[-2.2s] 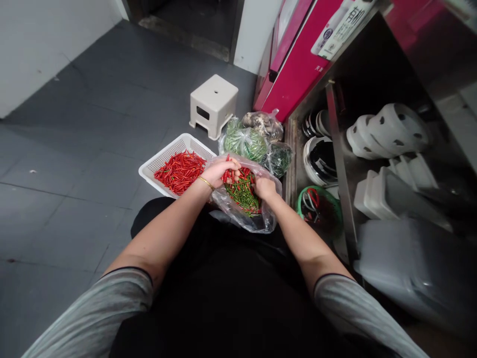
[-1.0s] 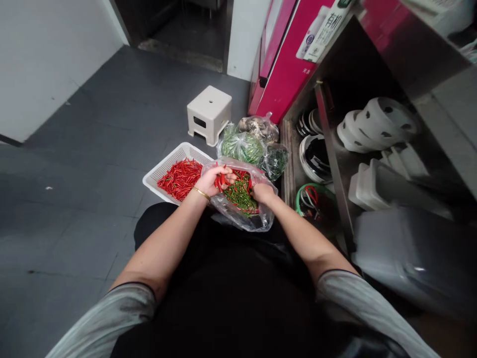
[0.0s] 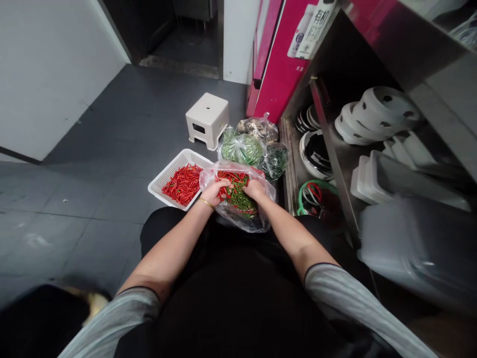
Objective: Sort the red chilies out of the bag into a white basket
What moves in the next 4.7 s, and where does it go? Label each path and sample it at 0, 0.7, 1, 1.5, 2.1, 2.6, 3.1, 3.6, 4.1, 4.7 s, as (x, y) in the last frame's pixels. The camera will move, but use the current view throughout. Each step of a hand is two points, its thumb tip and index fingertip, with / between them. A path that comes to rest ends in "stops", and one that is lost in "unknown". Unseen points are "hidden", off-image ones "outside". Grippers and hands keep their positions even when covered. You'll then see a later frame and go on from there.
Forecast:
clear plastic bag of chilies: (238, 196) (238, 196) (238, 196) (238, 196) (238, 196) (238, 196) (238, 196) (236, 195) (249, 175) (235, 179)
bunch of red chilies: (223, 192) (230, 203) (219, 189) (218, 188) (230, 197) (217, 189) hidden hidden hidden hidden
left hand: (232, 180)/(228, 182) (243, 203)/(233, 202) (228, 180)/(223, 184) (231, 180)/(225, 183) (243, 198)/(236, 197) (231, 192)/(228, 194) (175, 166)/(173, 166) (215, 177)/(209, 168) (228, 152)/(228, 155) (208, 164)/(204, 157)
right hand: (244, 186)/(248, 188) (234, 188)/(240, 200) (248, 186)/(251, 183) (243, 190)/(246, 192) (234, 187)/(242, 194) (234, 173)/(239, 184) (241, 186)/(242, 190) (235, 168)/(232, 166) (268, 162)/(276, 145) (262, 172)/(262, 171)

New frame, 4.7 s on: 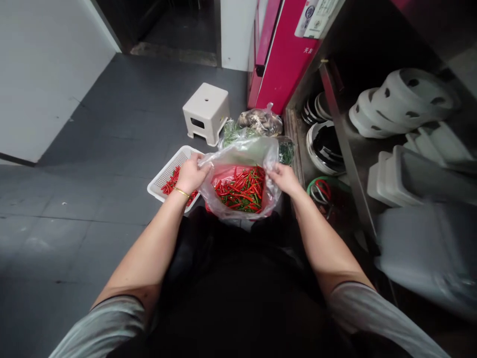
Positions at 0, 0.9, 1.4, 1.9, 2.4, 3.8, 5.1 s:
bunch of red chilies: hidden hidden (239, 182) (235, 188) (238, 193) (233, 184) (230, 184)
left hand: (210, 167)/(205, 159) (244, 185)/(239, 191) (242, 184)/(241, 184) (238, 181)/(237, 185) (250, 198)/(245, 194) (244, 191)/(241, 187) (241, 184)/(236, 188)
right hand: (269, 173)/(268, 171) (248, 193)/(251, 195) (247, 190)/(255, 196) (243, 200)/(248, 203) (249, 188)/(251, 190) (245, 185)/(243, 184) (247, 200)/(244, 197)

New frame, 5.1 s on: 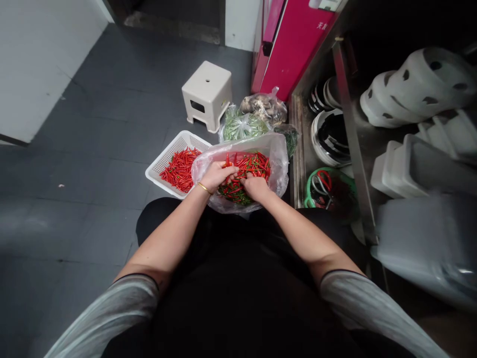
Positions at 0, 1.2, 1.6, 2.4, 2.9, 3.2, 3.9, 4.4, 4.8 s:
bunch of red chilies: (228, 169) (220, 167) (236, 174) (217, 162) (232, 170) (219, 164) (234, 169) (218, 165) (222, 164)
left hand: (240, 170)/(234, 174) (232, 167)/(227, 170) (248, 181)/(243, 177) (232, 163)/(226, 165) (244, 177)/(236, 176) (228, 167)/(224, 167) (242, 179)/(236, 176) (233, 171)/(229, 168) (233, 172)/(229, 166)
right hand: (245, 187)/(242, 184) (244, 188)/(242, 187) (249, 168)/(250, 170) (228, 175)/(232, 175) (238, 162)/(240, 165) (222, 186)/(226, 179) (242, 157)/(239, 163) (232, 174)/(235, 177) (230, 173)/(233, 168)

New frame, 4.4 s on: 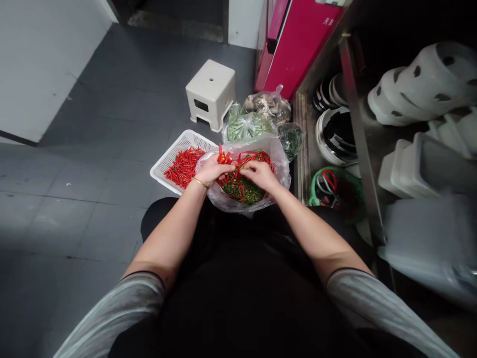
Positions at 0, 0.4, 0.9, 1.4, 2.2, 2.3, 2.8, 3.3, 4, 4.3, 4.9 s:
bunch of red chilies: (224, 163) (228, 162) (237, 165) (230, 164) (232, 164) (232, 164) (234, 168) (232, 165) (234, 163) (234, 164) (238, 166)
left hand: (239, 170)/(235, 166) (239, 170)/(235, 164) (244, 175)/(242, 165) (240, 171)/(237, 168) (245, 169)/(239, 163) (246, 168)/(240, 166) (249, 169)/(243, 172) (244, 167)/(242, 164) (246, 169)/(241, 167) (245, 170)/(241, 166) (251, 178)/(246, 167)
right hand: (238, 173)/(240, 176) (235, 171)/(238, 166) (247, 162)/(249, 167) (253, 160)/(249, 157) (259, 169)/(260, 168) (257, 166)/(258, 166) (247, 183)/(246, 183) (258, 175)/(261, 173) (258, 170)/(257, 168) (255, 174)/(254, 171) (253, 171)/(254, 177)

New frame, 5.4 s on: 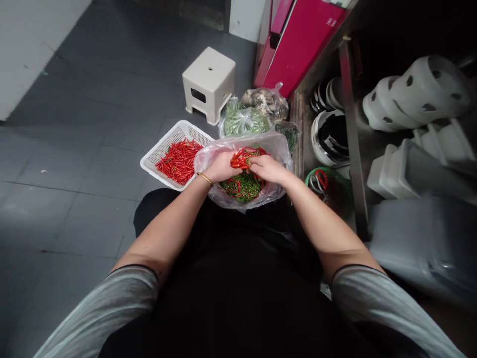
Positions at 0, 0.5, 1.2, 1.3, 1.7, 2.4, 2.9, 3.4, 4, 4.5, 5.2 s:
bunch of red chilies: (238, 162) (224, 154) (229, 160) (229, 159) (228, 156) hidden hidden hidden hidden hidden hidden
bunch of red chilies: hidden hidden hidden hidden hidden hidden hidden hidden hidden (238, 169) (224, 164)
left hand: (244, 173)/(243, 165) (240, 159)/(237, 152) (244, 162)/(236, 161) (244, 161)/(236, 161) (248, 162)/(239, 159) (166, 136)/(153, 133) (236, 165)/(231, 171) (229, 177)/(221, 157) (224, 160)/(219, 154) (248, 172)/(243, 174) (235, 154)/(229, 160)
right hand: (248, 168)/(250, 174) (244, 186)/(246, 182) (247, 159)/(250, 166) (245, 160)/(248, 168) (247, 156)/(248, 171) (247, 170)/(247, 172) (244, 177)/(248, 176) (254, 175)/(259, 178) (264, 163)/(265, 168) (245, 167)/(247, 178) (245, 168)/(244, 166)

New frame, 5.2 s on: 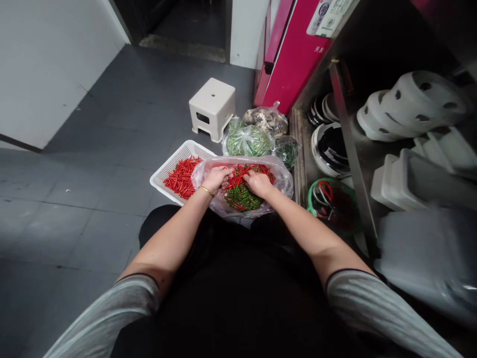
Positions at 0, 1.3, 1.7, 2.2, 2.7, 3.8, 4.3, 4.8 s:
bunch of red chilies: (225, 180) (234, 177) (224, 172) (237, 185) (232, 175) (224, 172) (229, 168) (234, 172)
left hand: (234, 170)/(229, 176) (242, 178)/(238, 183) (232, 171)/(228, 172) (238, 191)/(240, 194) (238, 178)/(238, 178) (231, 173)/(231, 173) (239, 167)/(234, 170) (243, 173)/(243, 169)
right hand: (246, 182)/(246, 181) (240, 175)/(243, 179) (230, 190)/(238, 185) (240, 196)/(247, 203) (252, 175)/(254, 175) (255, 173)/(250, 169) (258, 173)/(258, 176) (248, 169)/(244, 170)

